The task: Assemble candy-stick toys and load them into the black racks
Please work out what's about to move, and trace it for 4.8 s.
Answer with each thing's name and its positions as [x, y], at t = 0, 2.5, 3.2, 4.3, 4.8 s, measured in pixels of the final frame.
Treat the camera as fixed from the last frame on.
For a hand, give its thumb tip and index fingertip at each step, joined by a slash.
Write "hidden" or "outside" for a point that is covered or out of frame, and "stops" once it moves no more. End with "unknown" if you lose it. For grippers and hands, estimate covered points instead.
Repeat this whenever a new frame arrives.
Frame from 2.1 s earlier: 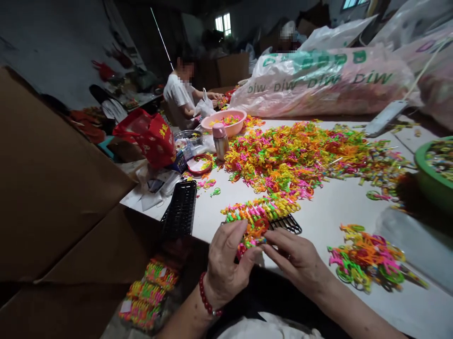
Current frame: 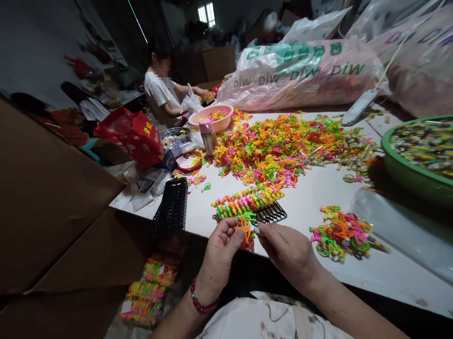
orange bicycle candy-stick toy: [247, 233] [197, 226] [202, 223] [264, 260] [266, 263]
small green plastic toy part: [207, 186] hidden [203, 212] [261, 245] [259, 250]
left hand: [243, 229]/[243, 223] [191, 213]/[195, 217] [201, 215]/[205, 219] [253, 239]/[253, 251] [253, 246]/[256, 256]

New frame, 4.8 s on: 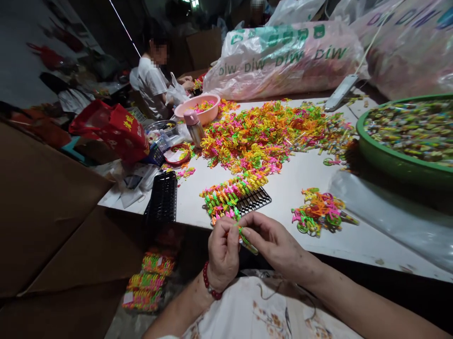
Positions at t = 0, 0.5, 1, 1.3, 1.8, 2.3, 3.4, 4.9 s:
orange bicycle candy-stick toy: [246, 241] [253, 241] [255, 236] [250, 234] [252, 239] [249, 231] [258, 211] [245, 209]
small green plastic toy part: [241, 232] [251, 232] [255, 224] [256, 227] [248, 229] [248, 224] hidden hidden
left hand: [235, 228]/[238, 236] [241, 226]/[244, 236] [245, 225]/[246, 230] [244, 227]/[248, 232] [241, 232]/[247, 237] [244, 229]/[248, 236] [231, 216]/[238, 204] [238, 208]/[242, 211]
right hand: [240, 229]/[240, 232] [249, 226]/[246, 229] [249, 225]/[247, 225] [252, 227]/[246, 226] [249, 230]/[246, 230] [253, 227]/[250, 231] [250, 214]/[251, 217] [243, 213]/[243, 216]

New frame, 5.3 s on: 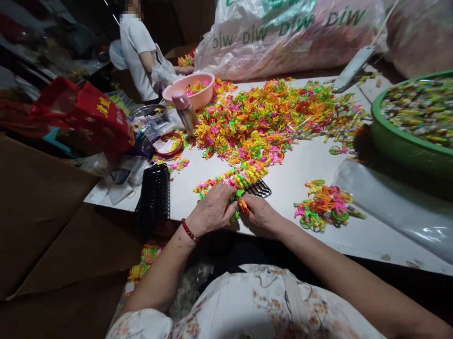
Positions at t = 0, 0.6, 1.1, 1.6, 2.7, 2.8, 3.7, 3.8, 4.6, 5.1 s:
orange bicycle candy-stick toy: [243, 204] [247, 203] [255, 204] [254, 203] [241, 203] [242, 202] [241, 208] [243, 211] hidden hidden
pink bicycle candy-stick toy: hidden hidden hidden hidden hidden hidden hidden hidden [344, 205] [300, 192]
left hand: [235, 203]/[240, 196] [234, 202]/[245, 188] [244, 209]/[254, 200] [246, 203]/[247, 200] [230, 202]/[247, 192] [233, 203]/[248, 197] [237, 209]/[251, 204] [241, 214]/[252, 208] [246, 216]/[248, 214] [244, 213]/[244, 213]
right hand: [241, 206]/[240, 212] [242, 208]/[242, 209] [244, 215]/[244, 214] [243, 213]/[242, 211] [244, 209]/[237, 209] [244, 208]/[237, 208] [239, 209]/[230, 201] [242, 212]/[232, 204] [365, 209]/[359, 209] [302, 197]/[296, 193]

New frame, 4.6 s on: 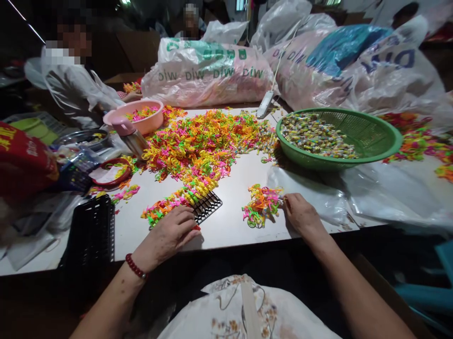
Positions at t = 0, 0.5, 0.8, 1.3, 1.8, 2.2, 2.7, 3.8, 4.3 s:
pink bicycle candy-stick toy: [273, 200] [239, 196] [208, 209] [202, 216] hidden hidden hidden hidden hidden
green and yellow candy-stick toy: hidden hidden hidden hidden hidden hidden [257, 208] [203, 213] [201, 216]
left hand: [197, 230]/[199, 228] [194, 227]/[196, 227] [194, 228]/[194, 228] [192, 227]/[197, 223] [199, 231]/[204, 209] [198, 223]/[199, 219] [198, 226]/[203, 206] [193, 219]/[197, 206] [198, 223]/[202, 203]
right hand: [284, 200]/[282, 201] [241, 201]/[237, 198] [200, 215]/[201, 216] [194, 221]/[192, 220] [195, 221]/[183, 217] [211, 223]/[200, 214] [261, 210]/[257, 211] [198, 217]/[195, 217] [206, 217]/[197, 211]

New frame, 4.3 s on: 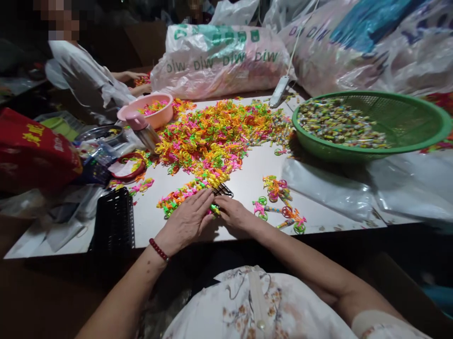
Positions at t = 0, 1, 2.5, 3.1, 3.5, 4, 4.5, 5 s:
pink candy-stick toy with green wheels: [261, 208] [225, 199] hidden hidden hidden hidden hidden hidden
orange and pink pair of candy-stick toys: [293, 219] [293, 219] [296, 216] [280, 223] [227, 205] [214, 199] [214, 202] [215, 203]
left hand: [212, 215]/[216, 196] [215, 217]/[221, 212] [216, 218]/[222, 202] [211, 215]/[216, 208] [210, 213]/[214, 211] [211, 213]/[214, 205] [211, 214]/[215, 196] [213, 213]/[217, 193]
right hand: [220, 210]/[211, 204] [220, 204]/[220, 205] [284, 231]/[288, 233] [290, 231]/[287, 223] [222, 210]/[222, 210] [214, 205]/[209, 202] [216, 207]/[209, 203] [214, 204]/[210, 205]

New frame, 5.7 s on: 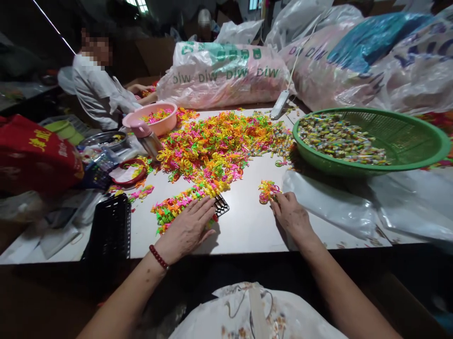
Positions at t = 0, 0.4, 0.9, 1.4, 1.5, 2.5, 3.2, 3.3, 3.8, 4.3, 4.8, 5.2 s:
pink and orange candy-stick toy: [267, 196] [259, 193] [257, 202] [226, 204] [226, 207] [218, 216] [219, 213] [219, 213] [220, 215] hidden hidden hidden
left hand: [212, 229]/[217, 210] [213, 230]/[218, 210] [212, 230]/[218, 209] [213, 230]/[216, 200] [213, 230]/[215, 200] [217, 225]/[218, 200] [219, 223]/[224, 200] [219, 223]/[223, 200] [220, 224]/[223, 201] [223, 222]/[226, 209] [216, 227]/[226, 219] [217, 224]/[223, 216]
right hand: [273, 201]/[274, 199] [264, 197]/[267, 192] [254, 199]/[249, 195] [216, 208]/[215, 205] [217, 209]/[215, 208] [215, 212]/[214, 214] [216, 212]/[211, 207] [215, 212]/[212, 210] [214, 212]/[210, 212] [263, 201]/[265, 197] [269, 199]/[270, 199] [267, 195]/[262, 191]

